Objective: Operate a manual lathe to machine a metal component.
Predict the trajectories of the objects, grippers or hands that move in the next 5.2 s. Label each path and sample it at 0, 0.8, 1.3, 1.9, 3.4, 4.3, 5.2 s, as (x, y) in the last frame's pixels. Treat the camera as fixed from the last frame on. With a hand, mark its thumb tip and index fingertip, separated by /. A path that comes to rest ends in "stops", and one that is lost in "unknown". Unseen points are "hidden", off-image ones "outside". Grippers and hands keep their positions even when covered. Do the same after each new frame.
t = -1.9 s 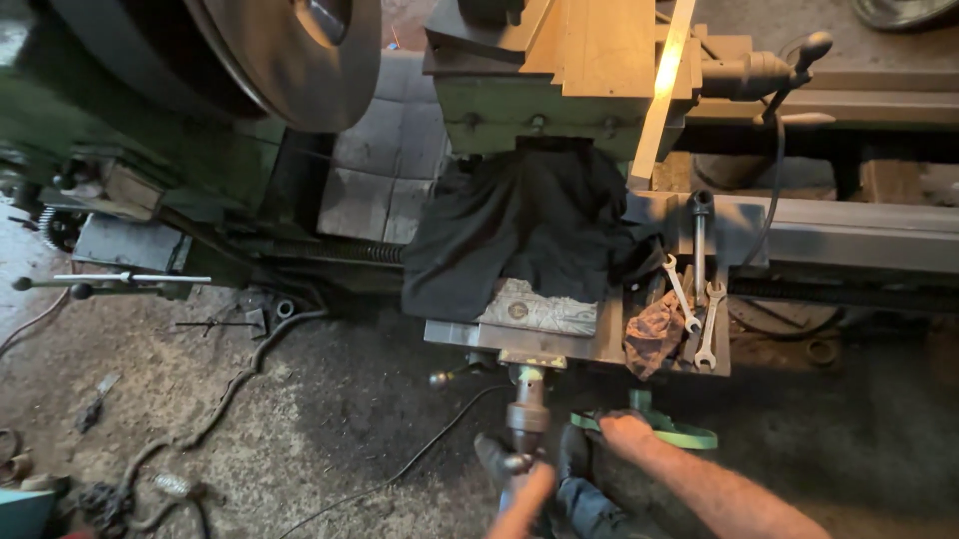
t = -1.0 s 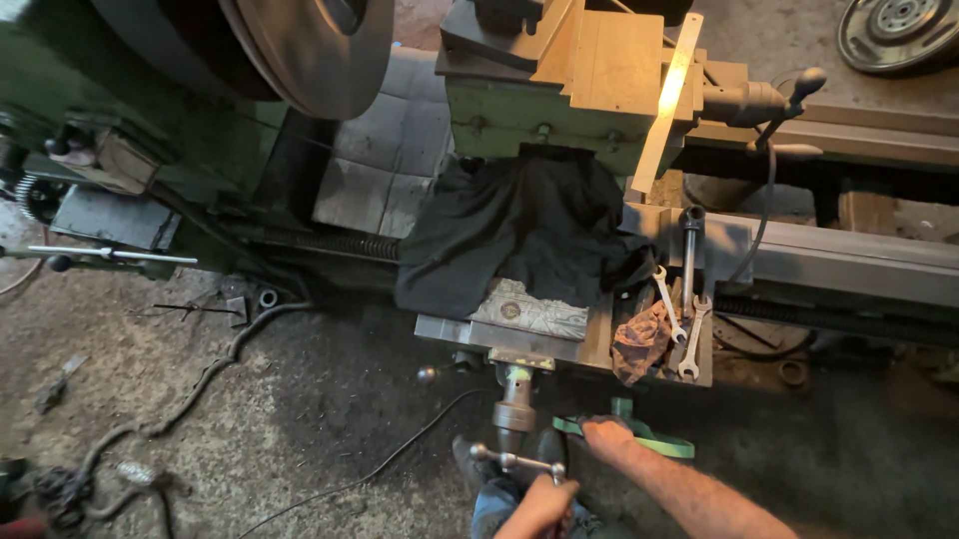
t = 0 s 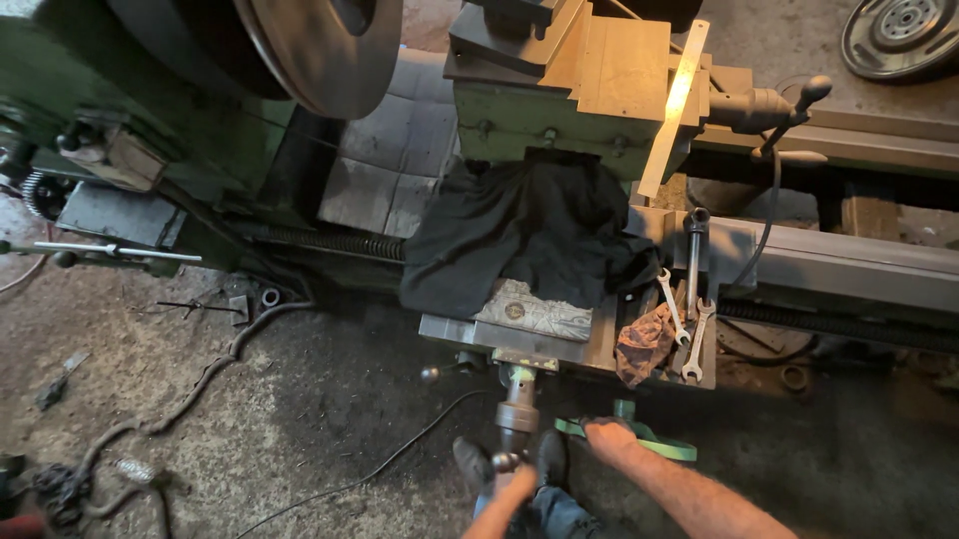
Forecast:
left hand: (533, 482)/(530, 477) (479, 464)/(470, 473) (499, 459)/(489, 458) (566, 487)/(558, 504) (559, 468)/(556, 484) (470, 465)/(464, 474) (569, 489)/(567, 498)

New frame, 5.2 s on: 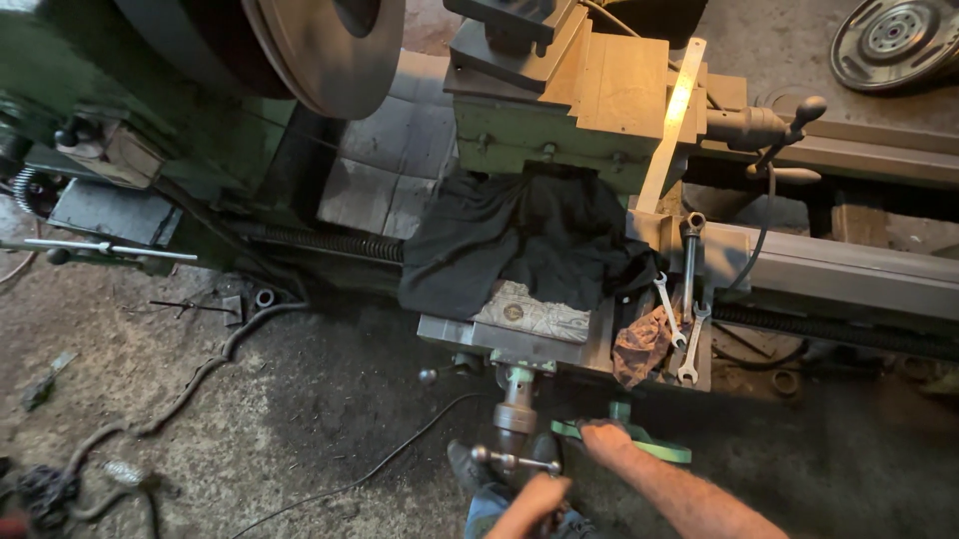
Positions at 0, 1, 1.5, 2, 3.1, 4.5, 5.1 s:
left hand: (565, 491)/(562, 499) (486, 453)/(475, 457) (577, 492)/(571, 507) (467, 464)/(461, 470) (502, 471)/(498, 470) (481, 483)/(477, 495) (516, 460)/(508, 449)
right hand: (582, 440)/(582, 430) (589, 438)/(589, 432) (585, 437)/(590, 433) (589, 446)/(602, 433) (594, 445)/(606, 438) (598, 448)/(593, 435) (595, 447)/(593, 432)

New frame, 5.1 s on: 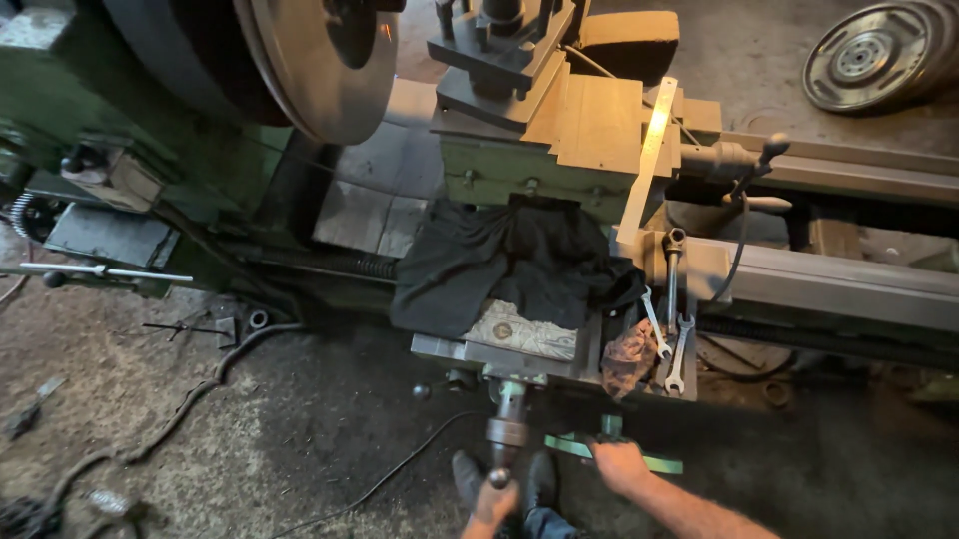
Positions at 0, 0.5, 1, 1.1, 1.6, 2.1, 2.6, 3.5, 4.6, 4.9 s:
metal ball crank handle: (499, 475) (497, 478) (496, 483) (491, 485) (495, 482) (506, 482) (493, 483) (497, 494) (506, 507) (511, 499)
green handwheel: (613, 455) (613, 456) (611, 456) (610, 449) (616, 456) (618, 457) (616, 458) (624, 465) (633, 477) (640, 476)
left hand: (512, 476)/(503, 464) (471, 484)/(468, 502) (472, 492)/(468, 506) (499, 522)/(492, 528) (475, 506)/(465, 523) (560, 504)/(556, 521) (466, 504)/(454, 524) (517, 497)/(515, 493) outside (578, 538)/outside
right hand: (591, 459)/(588, 444) (593, 463)/(592, 451) (585, 461)/(592, 452) (585, 461)/(589, 450) (581, 465)/(583, 447) (583, 463)/(587, 448) (583, 464)/(587, 452) (592, 474)/(603, 460) (596, 486)/(596, 460) (584, 488)/(581, 453)

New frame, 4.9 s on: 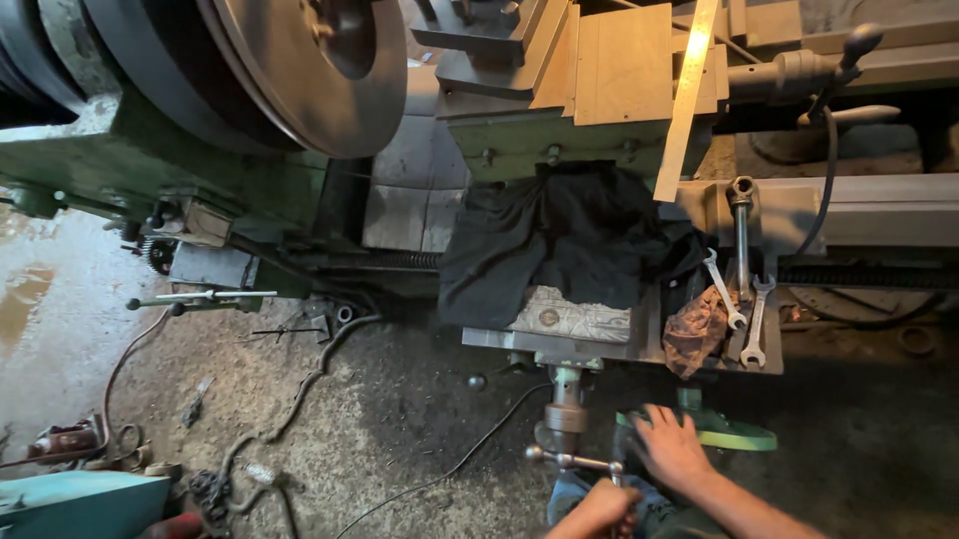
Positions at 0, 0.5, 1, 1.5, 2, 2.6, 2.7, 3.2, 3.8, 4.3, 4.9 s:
metal ball crank handle: (569, 460) (548, 458) (554, 461) (550, 451) (543, 447) (551, 444) (548, 446) (533, 450) (545, 444) (540, 450) (552, 445)
green handwheel: (697, 431) (676, 427) (679, 428) (675, 420) stops
left hand: (641, 496)/(632, 505) (526, 455)/(523, 465) (586, 502)/(570, 510) (601, 466)/(593, 476) (522, 469)/(510, 484) (611, 469)/(608, 481) (581, 460)/(577, 468) (544, 484)/(531, 487) (553, 452)/(553, 460) (555, 485)/(548, 492) (601, 481)/(599, 487)
right hand: (636, 445)/(632, 411) (640, 433)/(645, 412) (638, 434)/(648, 425) (643, 431)/(653, 414) (643, 428)/(653, 411) (644, 427)/(653, 404) (645, 426)/(653, 405) (638, 424)/(646, 408) (645, 427)/(654, 405) stops

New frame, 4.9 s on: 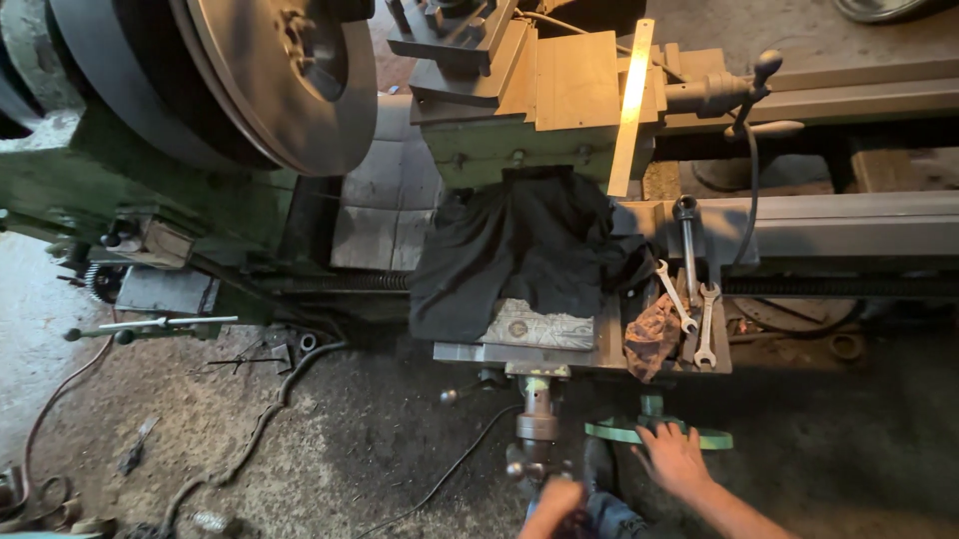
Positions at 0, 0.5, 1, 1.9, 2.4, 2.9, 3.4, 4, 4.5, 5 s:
metal ball crank handle: (536, 470) (527, 466) (541, 469) (551, 464) (543, 464) (553, 465) (556, 463) (566, 467) (562, 452) (575, 454)
left hand: (586, 507)/(585, 514) (509, 495)/(499, 506) (610, 506)/(607, 518) (616, 494)/(608, 505) (543, 496)/(530, 506) (616, 496)/(602, 503) (572, 487)/(566, 497) (625, 496)/(612, 506) (534, 447)/(532, 459) (626, 482)/(622, 488)
right hand: (634, 450)/(640, 427) (631, 449)/(639, 426) (636, 448)/(645, 426) (642, 443)/(652, 421) (643, 444)/(653, 425) (642, 444)/(652, 421) (646, 439)/(655, 418) (652, 441)/(653, 423) (646, 429)/(650, 415) (648, 431)/(650, 417)

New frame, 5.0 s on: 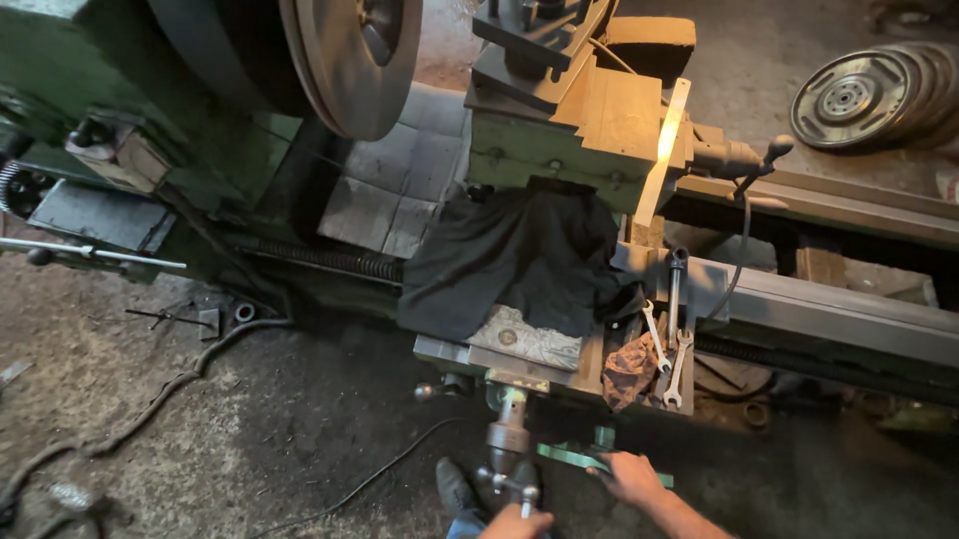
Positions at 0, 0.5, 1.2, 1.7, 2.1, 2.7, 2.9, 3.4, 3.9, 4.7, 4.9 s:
left hand: (550, 519)/(543, 525) (464, 474)/(456, 475) (555, 512)/(548, 520) (470, 478)/(466, 489) (483, 471)/(479, 476) (567, 507)/(562, 515) (536, 507)/(530, 509) (467, 470)/(465, 482) (554, 496)/(550, 498) (469, 476)/(464, 487) (476, 472)/(470, 475)

